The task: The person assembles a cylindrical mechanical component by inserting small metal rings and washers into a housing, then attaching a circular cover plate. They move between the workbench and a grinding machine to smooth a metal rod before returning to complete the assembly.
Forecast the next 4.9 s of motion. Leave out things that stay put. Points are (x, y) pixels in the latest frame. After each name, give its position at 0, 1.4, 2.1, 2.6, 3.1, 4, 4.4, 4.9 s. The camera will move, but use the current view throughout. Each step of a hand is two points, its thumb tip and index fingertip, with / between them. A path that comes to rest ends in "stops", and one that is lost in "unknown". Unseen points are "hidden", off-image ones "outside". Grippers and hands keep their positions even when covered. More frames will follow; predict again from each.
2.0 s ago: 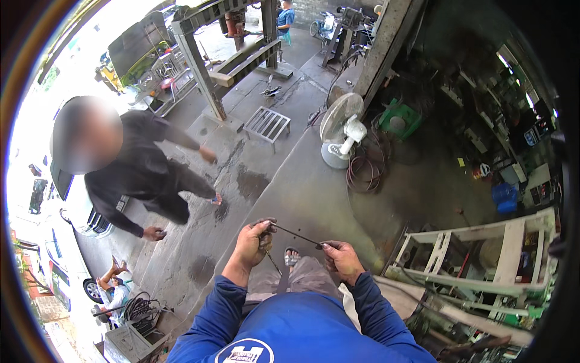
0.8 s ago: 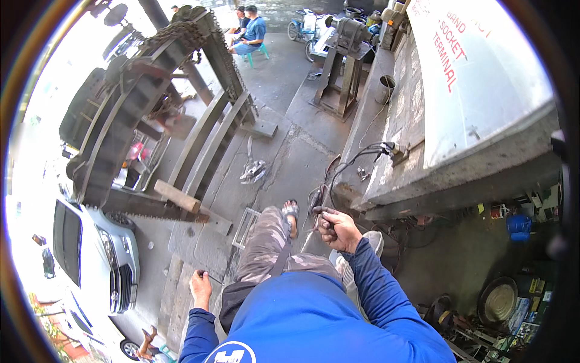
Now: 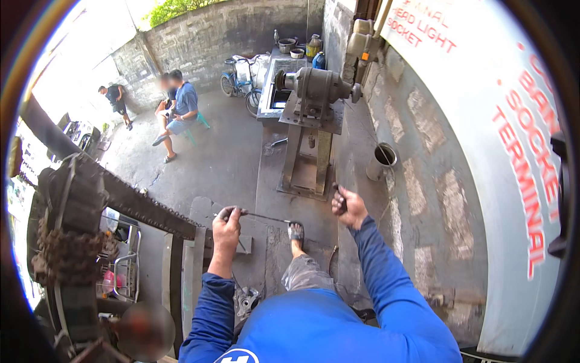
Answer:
thin metal rod: (265, 217) (278, 105) (274, 95) (287, 111) (272, 98) (274, 99) (285, 110) (288, 113)
thin metal rod: (237, 241) (256, 112) (254, 102) (266, 115) (253, 108) (255, 107) (264, 115) (258, 111)
left hand: (237, 212)/(241, 214) (265, 95)/(265, 99) (262, 83)/(263, 85) (278, 99)/(276, 101) (260, 90)/(259, 92) (262, 89)/(262, 92) (272, 98)/(271, 101) (278, 100)/(272, 101)
right hand: (341, 185)/(335, 187) (291, 111)/(292, 115) (283, 107)/(281, 111) (297, 124)/(294, 127) (287, 107)/(287, 111) (290, 112)/(285, 113) (299, 121)/(297, 122) (298, 125)/(295, 126)

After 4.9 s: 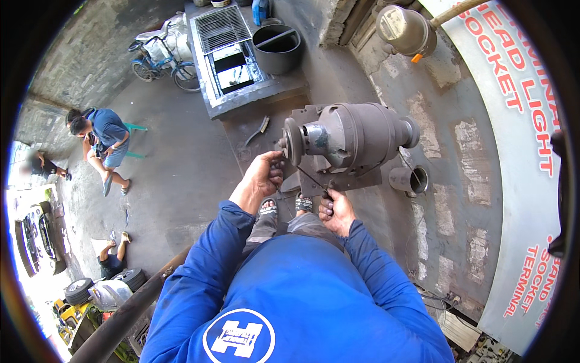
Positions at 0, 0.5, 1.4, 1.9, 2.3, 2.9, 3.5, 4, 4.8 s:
thin metal rod: (307, 175) (268, 155) (306, 172) (267, 156) (300, 178) (308, 187) (310, 187) (313, 190) (283, 183)
thin metal rod: (262, 191) (251, 190) (284, 194) (253, 191) (280, 206) hidden hidden (300, 212) hidden
left hand: (278, 150)/(273, 160) (236, 140)/(238, 147) (276, 148)/(273, 157) (232, 143)/(236, 149) (273, 159)/(275, 168) (302, 175)/(305, 174) (304, 170)/(302, 173) (308, 174)/(304, 178) (269, 202)/(269, 201)
right hand: (328, 188)/(328, 196) (299, 164)/(302, 174) (327, 181)/(330, 191) (297, 162)/(301, 173) (321, 193)/(320, 198) (318, 199)/(313, 204) (322, 193)/(314, 202) (324, 195)/(321, 210) (279, 181)/(272, 186)

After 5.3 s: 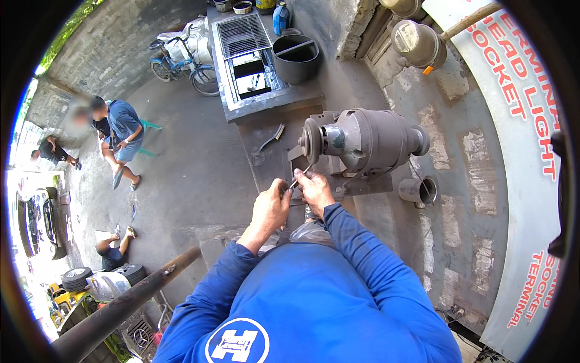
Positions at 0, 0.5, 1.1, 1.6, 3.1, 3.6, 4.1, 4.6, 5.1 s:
thin metal rod: (297, 180) (292, 180) (334, 207) (337, 191) (332, 176) (355, 177) (373, 192) (338, 173) (350, 173)
thin metal rod: hidden (263, 230) (286, 196) (299, 165) (287, 160) (314, 168) (335, 175) (294, 163) (309, 167)
left hand: (290, 190)/(285, 187) (280, 193)/(282, 203) (261, 165)/(273, 166) (272, 149)/(283, 146) (260, 152)/(263, 155) (283, 159)/(287, 163) (303, 160)/(305, 164) (263, 158)/(266, 159) (280, 161)/(284, 164)
right hand: (295, 171)/(296, 186) (282, 177)/(291, 191) (323, 190)/(325, 204) (323, 178)/(323, 187) (323, 170)/(324, 174) (344, 173)/(343, 177) (363, 185)/(360, 193) (327, 168)/(327, 175) (340, 168)/(341, 175)

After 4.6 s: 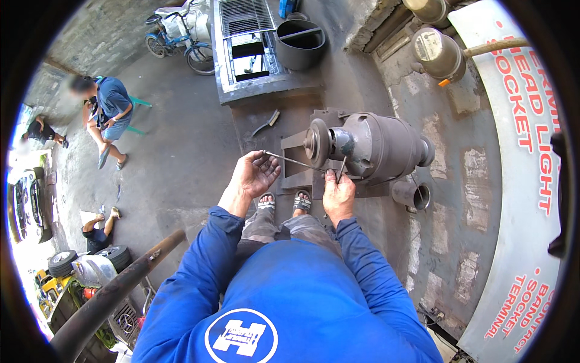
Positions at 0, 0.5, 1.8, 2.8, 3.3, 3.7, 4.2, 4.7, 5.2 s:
thin metal rod: (340, 176) (353, 178) (323, 203) (301, 195) (302, 196) (306, 198) (310, 198) (316, 210) (333, 191)
thin metal rod: (294, 162) (310, 167) (303, 180) (294, 173) (291, 179) (295, 180) (296, 183) (300, 199) (321, 185)
left hand: (261, 152)/(264, 154) (278, 156)/(282, 160) (289, 188)/(284, 183) (288, 181)/(281, 178) (278, 186)/(271, 188) (286, 189)/(282, 187) (289, 187)/(289, 196) (294, 208)/(303, 198) (321, 175)/(326, 171)
right hand: (329, 171)/(327, 177) (343, 173)/(343, 179) (323, 177)/(319, 192) (298, 168)/(296, 177) (295, 174)/(292, 184) (300, 175)/(298, 185) (300, 175)/(301, 186) (306, 189)/(308, 200) (319, 199)/(320, 199)

